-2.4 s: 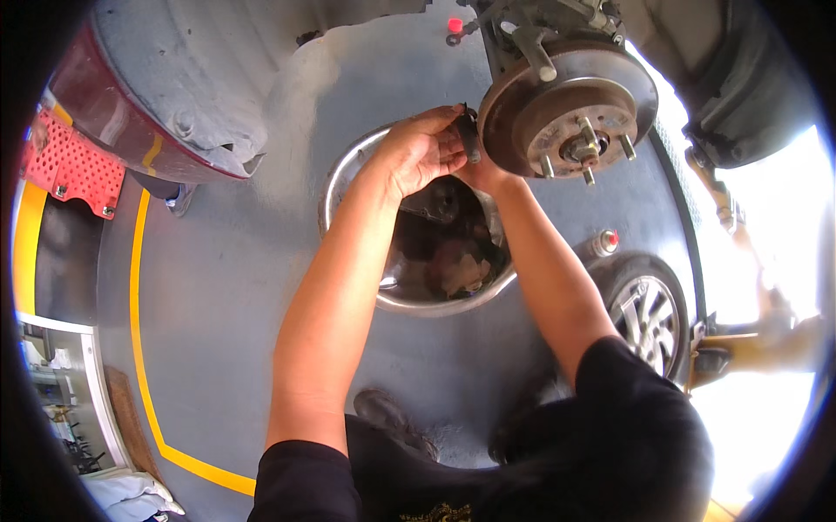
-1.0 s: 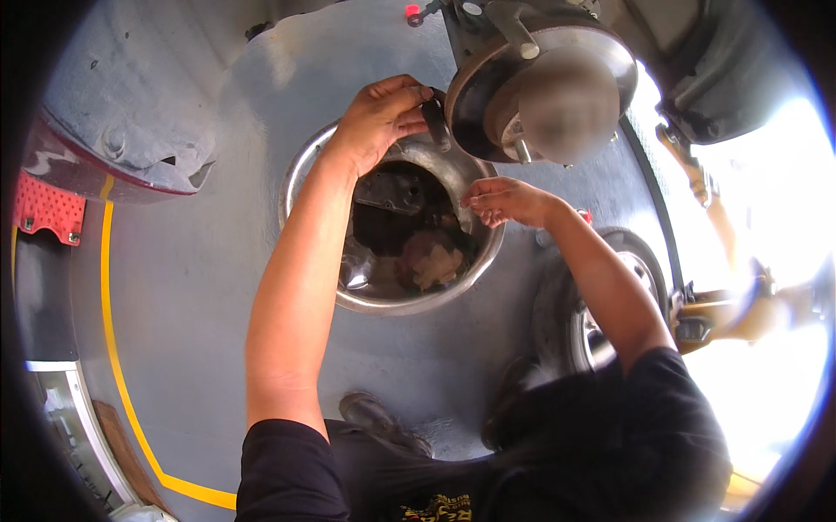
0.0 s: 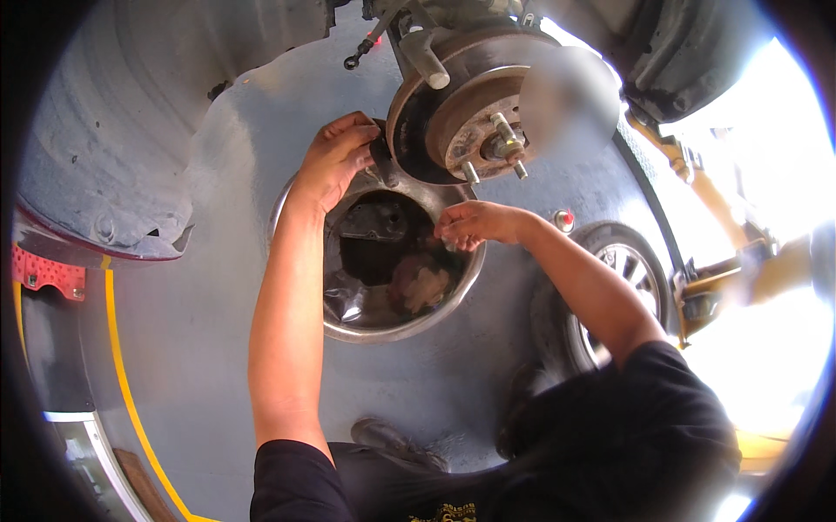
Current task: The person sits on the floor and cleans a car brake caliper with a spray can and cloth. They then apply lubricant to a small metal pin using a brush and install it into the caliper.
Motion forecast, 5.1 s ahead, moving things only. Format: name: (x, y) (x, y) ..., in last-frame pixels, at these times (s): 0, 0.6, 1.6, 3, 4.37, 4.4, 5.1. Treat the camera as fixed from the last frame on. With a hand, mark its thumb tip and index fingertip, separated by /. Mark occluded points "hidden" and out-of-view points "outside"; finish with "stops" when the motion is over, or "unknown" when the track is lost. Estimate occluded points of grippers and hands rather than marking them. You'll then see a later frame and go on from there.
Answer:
left hand: (372, 125)/(376, 130) (368, 115)/(375, 120) (368, 125)/(375, 134) (368, 12)/(380, 19) (410, 22)/(423, 30) (410, 23)/(423, 31) (382, 67)/(408, 61)
right hand: (442, 234)/(440, 237) (450, 237)/(447, 242) (445, 246)/(442, 251) (464, 10)/(454, 18) (473, 19)/(473, 22) (482, 23)/(480, 29) (395, 36)/(404, 32)

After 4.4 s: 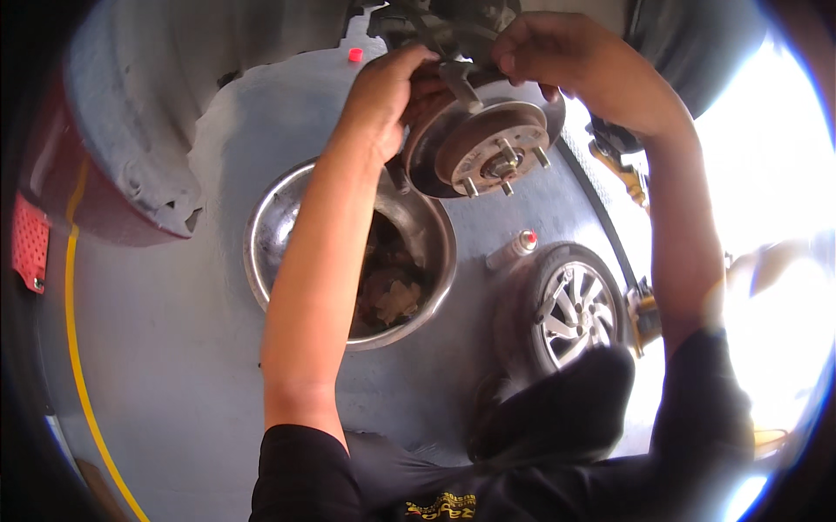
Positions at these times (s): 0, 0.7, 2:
left hand: (435, 47)/(441, 56) (400, 81)/(421, 80) (410, 68)/(428, 67)
right hand: (512, 63)/(503, 65) (421, 57)/(423, 54) (412, 51)/(426, 46)

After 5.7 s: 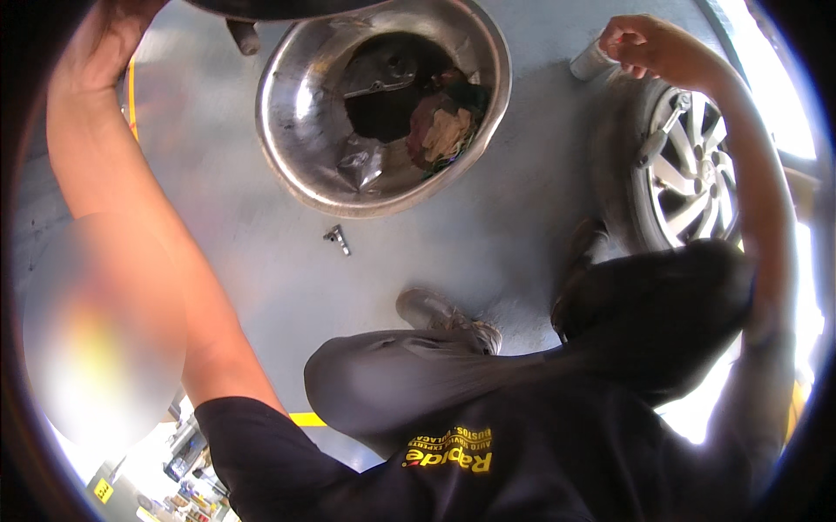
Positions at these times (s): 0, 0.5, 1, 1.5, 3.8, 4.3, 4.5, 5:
right hand: (598, 51)/(596, 46) (604, 39)/(604, 35) (599, 44)/(600, 41) (610, 61)/(605, 54) (578, 66)/(582, 66) (577, 62)/(583, 68) (579, 65)/(582, 65) (590, 62)/(589, 56)

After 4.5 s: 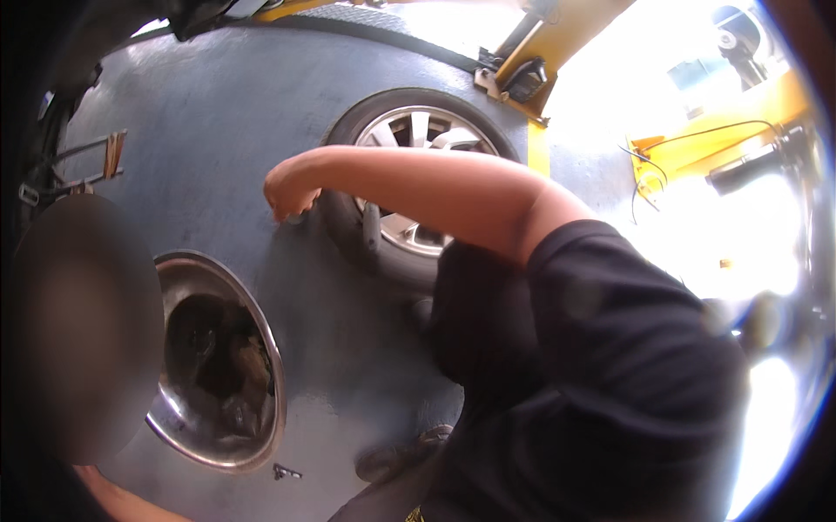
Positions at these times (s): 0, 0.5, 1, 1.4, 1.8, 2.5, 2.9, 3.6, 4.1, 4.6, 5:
Würth spray can with red nozzle: (288, 205) (288, 205) (288, 205) (288, 205) (279, 206) (246, 147) (213, 415) hidden hidden hidden hidden
metal caliper slide pin: hidden hidden hidden hidden hidden (239, 430) (234, 398) hidden hidden hidden hidden
right hand: (286, 220)/(292, 212) (296, 202)/(295, 194) (301, 190)/(298, 188) (297, 190)/(294, 179) (283, 210)/(277, 154) (248, 88)/(233, 48) (160, 374)/(128, 270) unknown

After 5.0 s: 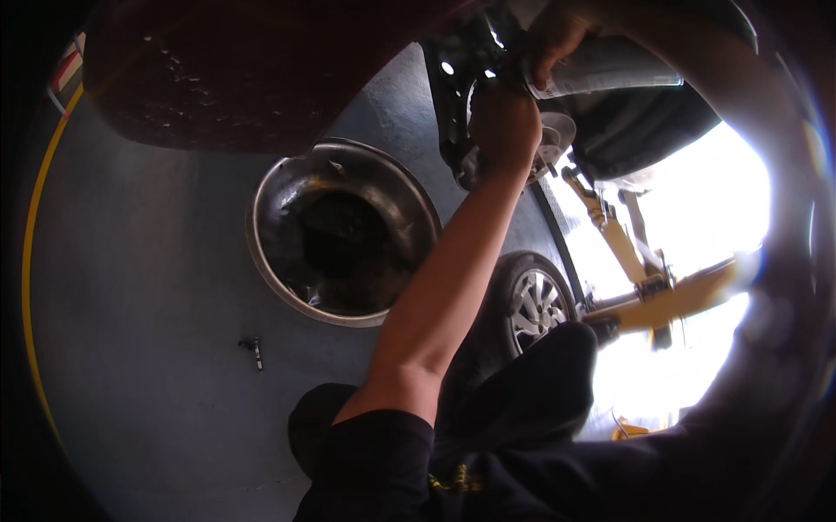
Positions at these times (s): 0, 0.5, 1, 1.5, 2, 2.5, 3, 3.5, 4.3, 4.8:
Würth spray can with red nozzle: (601, 68) (609, 86) (509, 298) (395, 189) (404, 179) (403, 131) (379, 173) (356, 218) hidden hidden
metal caliper slide pin: hidden hidden hidden (414, 107) (438, 107) (434, 103) (440, 106) (437, 107) (444, 104) hidden
left hand: (521, 88)/(511, 88) (459, 71)/(469, 89) (406, 109)/(408, 131) (413, 97)/(404, 106) (437, 111)/(435, 119) (439, 115)/(434, 112) (445, 126)/(435, 113) (437, 127)/(432, 111) (444, 123)/(437, 108) (437, 126)/(429, 107)
right hand: (538, 94)/(508, 73) (543, 90)/(507, 54) (474, 294)/(432, 252) (425, 143)/(380, 139) (423, 130)/(380, 121) (388, 138)/(347, 131) (374, 159)/(341, 149) (372, 198)/(350, 180) (387, 215)/(374, 189) (386, 184)/(387, 158)

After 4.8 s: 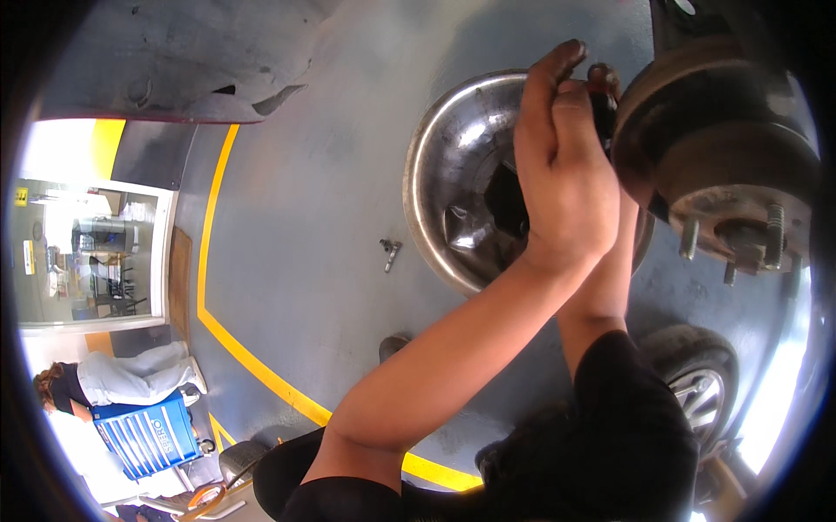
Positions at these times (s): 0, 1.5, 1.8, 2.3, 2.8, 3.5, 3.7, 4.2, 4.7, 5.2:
Würth spray can with red nozzle: hidden (594, 201) (596, 254) (607, 301) (612, 314) (593, 345) (572, 315) (677, 293) (690, 309) (701, 308)
metal caliper slide pin: hidden hidden (540, 194) (529, 198) (533, 194) (571, 153) (586, 137) (629, 86) (621, 88) (607, 95)
left hand: (575, 91)/(585, 57) (592, 93)/(596, 79) (536, 159)/(530, 160) (531, 190)/(531, 187) (529, 183)/(535, 179) (597, 78)/(615, 78) (602, 59)/(614, 67) (610, 58)/(638, 74) (607, 74)/(628, 88) (619, 71)/(619, 96)
right hand: (577, 161)/(599, 127) (595, 113)/(631, 76) (567, 214)/(593, 166) (577, 269)/(596, 215) (579, 275)/(610, 230) (582, 285)/(601, 243) (557, 264)/(586, 206) (651, 247)/(684, 108) (666, 225)/(706, 79) (670, 200)/(713, 58)

